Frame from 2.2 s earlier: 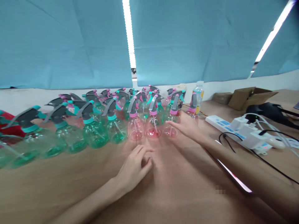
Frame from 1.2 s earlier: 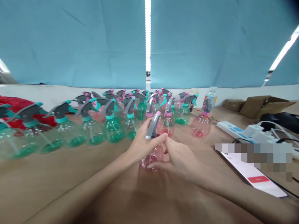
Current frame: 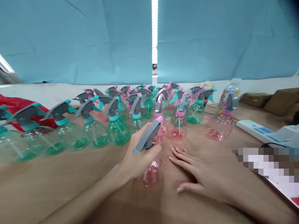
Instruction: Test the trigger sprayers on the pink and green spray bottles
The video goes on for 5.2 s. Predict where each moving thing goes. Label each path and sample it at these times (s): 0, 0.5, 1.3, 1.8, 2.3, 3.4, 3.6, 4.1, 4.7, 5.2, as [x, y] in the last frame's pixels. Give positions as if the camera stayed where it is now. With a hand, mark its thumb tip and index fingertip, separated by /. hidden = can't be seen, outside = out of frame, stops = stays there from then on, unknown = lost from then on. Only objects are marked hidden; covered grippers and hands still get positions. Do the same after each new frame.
left hand: [155, 145]/[162, 138] [156, 144]/[160, 143] [158, 147]/[160, 137] [157, 146]/[164, 134] [157, 147]/[158, 142] [158, 148]/[162, 136] [158, 149]/[164, 135] [158, 147]/[164, 131] [155, 147]/[158, 145] unknown

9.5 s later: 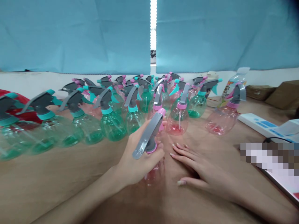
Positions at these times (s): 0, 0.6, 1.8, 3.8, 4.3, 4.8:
pink spray bottle with grey trigger: [151, 157] [152, 157] hidden [151, 158] [158, 156] [163, 155]
left hand: [159, 146]/[166, 127] [160, 145]/[162, 135] unknown

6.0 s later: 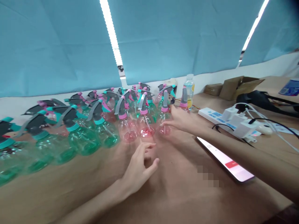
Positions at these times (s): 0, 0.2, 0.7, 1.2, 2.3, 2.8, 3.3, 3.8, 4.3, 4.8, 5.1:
pink spray bottle with grey trigger: [183, 107] [183, 107] [183, 107] hidden [119, 168] [103, 176] [103, 175] [104, 175] [105, 174] [106, 173] [108, 171]
left hand: [156, 158]/[156, 147] [157, 161]/[158, 151] [166, 152]/[166, 144] [171, 149]/[170, 142] [131, 147]/[129, 133] [112, 157]/[111, 156] [113, 157]/[110, 157] [116, 155]/[110, 158] [117, 155]/[114, 153] [116, 151]/[115, 152] [120, 150]/[116, 151]
right hand: [163, 123]/[166, 112] [162, 122]/[164, 109] [171, 120]/[173, 114] unknown

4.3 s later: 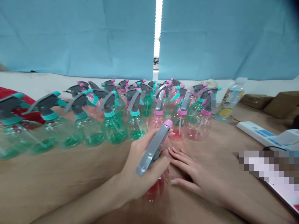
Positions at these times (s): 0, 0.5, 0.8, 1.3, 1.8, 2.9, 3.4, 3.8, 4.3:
pink spray bottle with grey trigger: [155, 173] [155, 173] [155, 169] [156, 168] [155, 166] stops
left hand: [164, 153]/[165, 151] [164, 149]/[165, 150] [166, 147]/[164, 148] [161, 151]/[161, 149] [163, 148]/[163, 144] [162, 145]/[163, 140] [163, 144]/[163, 141] [160, 146]/[165, 141] [161, 144]/[165, 143]

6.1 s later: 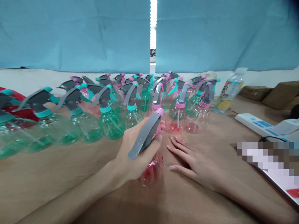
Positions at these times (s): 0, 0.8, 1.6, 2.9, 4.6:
pink spray bottle with grey trigger: [150, 157] [150, 156] [150, 156] [151, 159] [230, 116]
left hand: [157, 135]/[159, 137] [157, 139]/[158, 133] [158, 137]/[159, 131] [157, 141]/[156, 140] [201, 160]/[201, 142]

